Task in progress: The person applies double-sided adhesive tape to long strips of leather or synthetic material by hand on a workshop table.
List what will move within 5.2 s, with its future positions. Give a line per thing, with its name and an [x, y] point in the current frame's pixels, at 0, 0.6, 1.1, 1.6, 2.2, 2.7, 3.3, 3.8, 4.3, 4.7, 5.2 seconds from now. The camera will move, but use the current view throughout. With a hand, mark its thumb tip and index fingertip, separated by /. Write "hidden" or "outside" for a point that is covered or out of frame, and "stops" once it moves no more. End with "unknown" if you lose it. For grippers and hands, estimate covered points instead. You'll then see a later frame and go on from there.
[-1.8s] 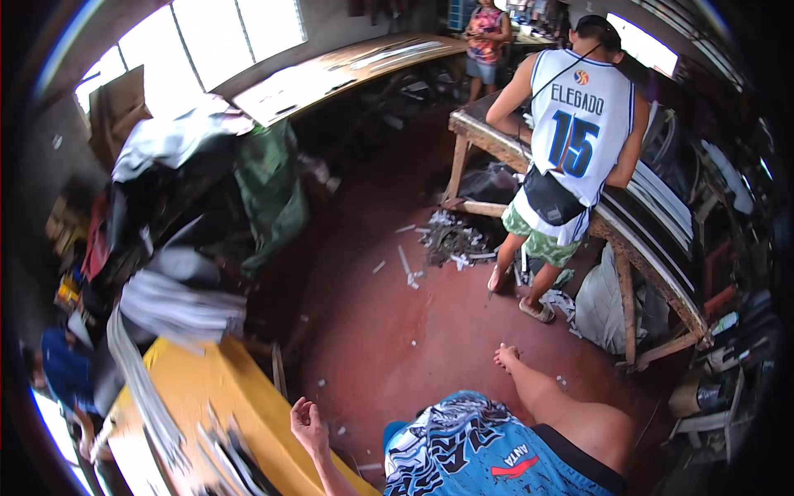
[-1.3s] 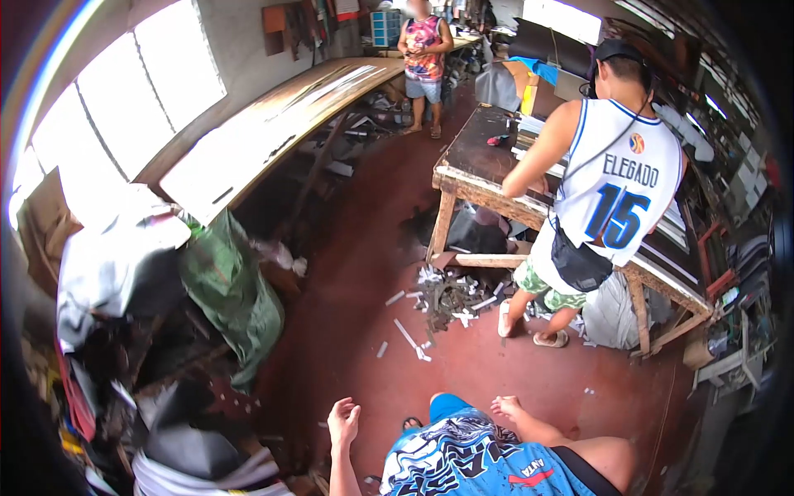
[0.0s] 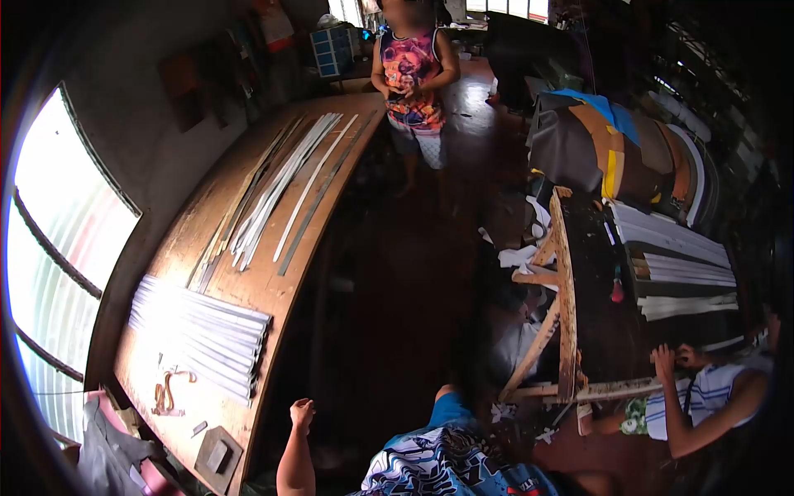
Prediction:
left hand: [311, 401]/[309, 400] [392, 318]/[393, 321] [381, 253]/[380, 257] [452, 313]/[454, 311] [460, 271]/[459, 275] [465, 296]/[464, 300] [452, 281]/[446, 279] [447, 294]/[433, 291] [454, 308]/[441, 310] [430, 336]/[417, 341] [394, 371]/[386, 374]
right hand: [489, 407]/[487, 404] [496, 241]/[496, 247] [499, 239]/[499, 243] [477, 184]/[474, 186] [481, 215]/[482, 217] [476, 213]/[476, 214] [468, 217]/[461, 221] [450, 228]/[436, 227] [424, 243]/[423, 247] [397, 277]/[390, 286] [360, 317]/[356, 327]

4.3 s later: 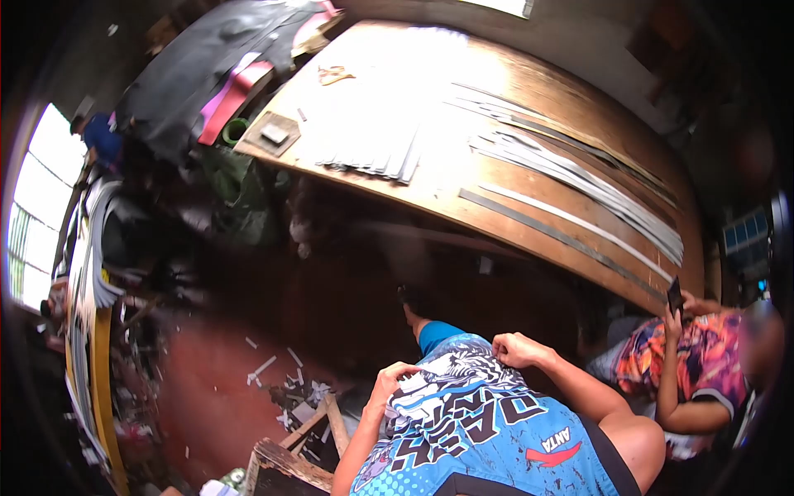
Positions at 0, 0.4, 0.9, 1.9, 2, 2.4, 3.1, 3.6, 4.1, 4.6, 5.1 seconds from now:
left hand: [417, 384]/[417, 369] [384, 353]/[383, 338] [351, 310]/[351, 300] [308, 288]/[322, 288] [304, 290]/[317, 290] [293, 293]/[300, 291] [233, 378]/[236, 380] [268, 348]/[270, 345] [186, 403]/[188, 403] [176, 374]/[178, 371] [118, 373]/[121, 375]
right hand: [500, 356]/[496, 354] [458, 321]/[451, 313] [414, 277]/[405, 272] [330, 311]/[343, 305] [322, 308]/[335, 301] [320, 301]/[328, 296] [239, 244]/[245, 242] [198, 247]/[202, 254] [156, 294]/[163, 305] [120, 312]/[126, 319] [86, 361]/[91, 362]

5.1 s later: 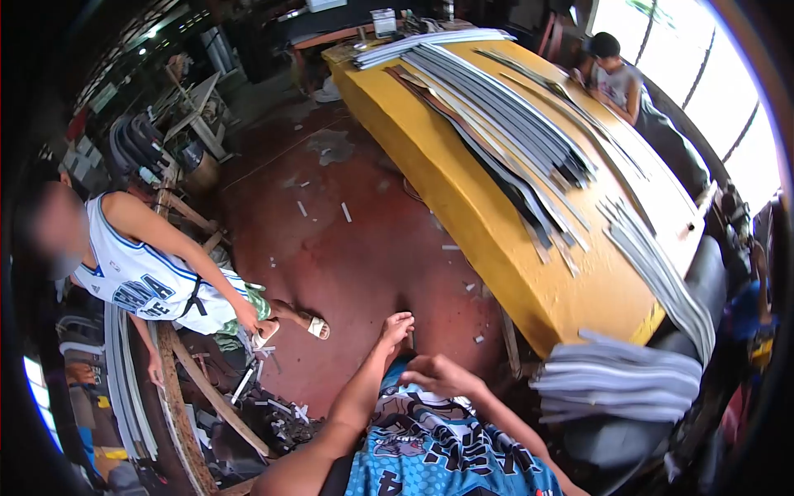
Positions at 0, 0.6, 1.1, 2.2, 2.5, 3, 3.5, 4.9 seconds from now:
brown leather strip with black backing: [481, 146] [481, 146] [481, 146] [481, 146] [481, 146] [481, 146] [446, 142] [449, 153]
left hand: [412, 319]/[411, 315] [359, 229]/[360, 231] [324, 215]/[327, 221] [369, 80]/[375, 82] [391, 71]/[398, 66] [395, 71]/[401, 68] [384, 65]/[389, 61] [400, 64]/[403, 64]
right hand: [405, 379]/[403, 378] [338, 244]/[343, 260] [354, 153]/[353, 160] [366, 89]/[373, 94] [362, 93]/[370, 98] [368, 112]/[374, 116] [376, 102]/[382, 107] [371, 90]/[373, 94]

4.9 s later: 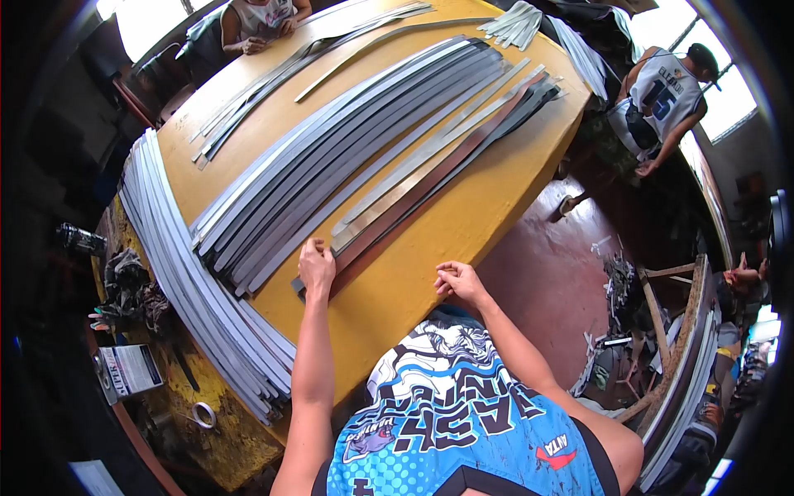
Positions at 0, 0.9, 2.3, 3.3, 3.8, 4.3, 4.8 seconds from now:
brown leather strip with black backing: [428, 184] [414, 194] [485, 139] [457, 129] [466, 140] [494, 200] [496, 207]
left hand: [328, 249]/[321, 245] [314, 294]/[293, 293] [378, 204]/[379, 195] [346, 255]/[341, 248] [296, 333]/[295, 329] [288, 384]/[286, 378] [250, 386]/[245, 380]
right hand: [440, 272]/[437, 271] [444, 264]/[440, 267] [462, 164]/[426, 176] [562, 45]/[554, 42] [558, 55]/[551, 52] [574, 102]/[572, 102] [589, 132]/[578, 122]

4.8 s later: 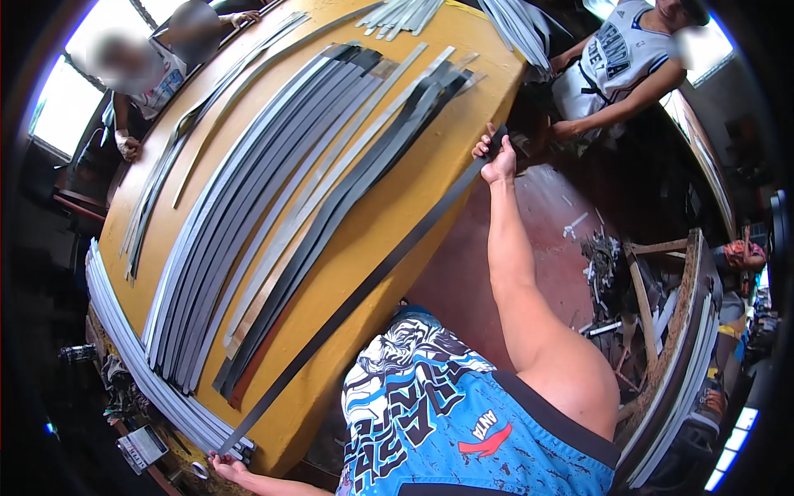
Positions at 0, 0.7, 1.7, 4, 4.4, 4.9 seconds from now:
brown leather strip with black backing: [370, 285] [324, 324] [317, 332] [427, 415] outside [408, 490]
left hand: [212, 457]/[208, 453] [207, 447]/[206, 441] [213, 429]/[213, 429] [210, 445]/[208, 435] outside [392, 490]/[394, 484]
right hand: [507, 135]/[488, 124] [516, 140]/[491, 127] [515, 156]/[496, 136] [541, 383]/[556, 385] outside [405, 495]/[401, 489]

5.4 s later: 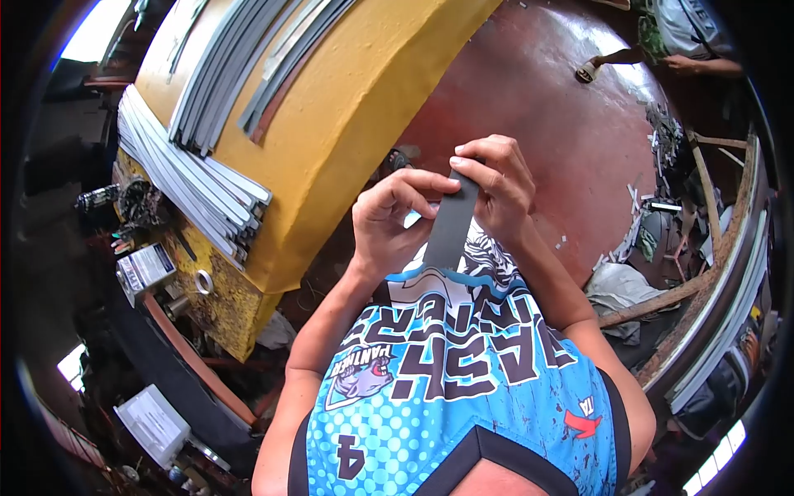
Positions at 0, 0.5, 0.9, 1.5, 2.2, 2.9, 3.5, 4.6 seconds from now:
brown leather strip with black backing: [449, 229] [445, 211] [443, 143] [476, 127] [434, 30] outside outside outside
left hand: [448, 220]/[429, 216] [442, 197]/[418, 184] [437, 137]/[444, 127] [383, 120]/[331, 91] [241, 119]/[207, 103] [162, 163]/[149, 162] [171, 68]/[155, 72] [290, 141]/[287, 145]
right hand: [461, 174]/[457, 160] [458, 153]/[450, 138] [438, 153]/[444, 123] [483, 117]/[497, 103] [519, 1]/[544, 8] unknown

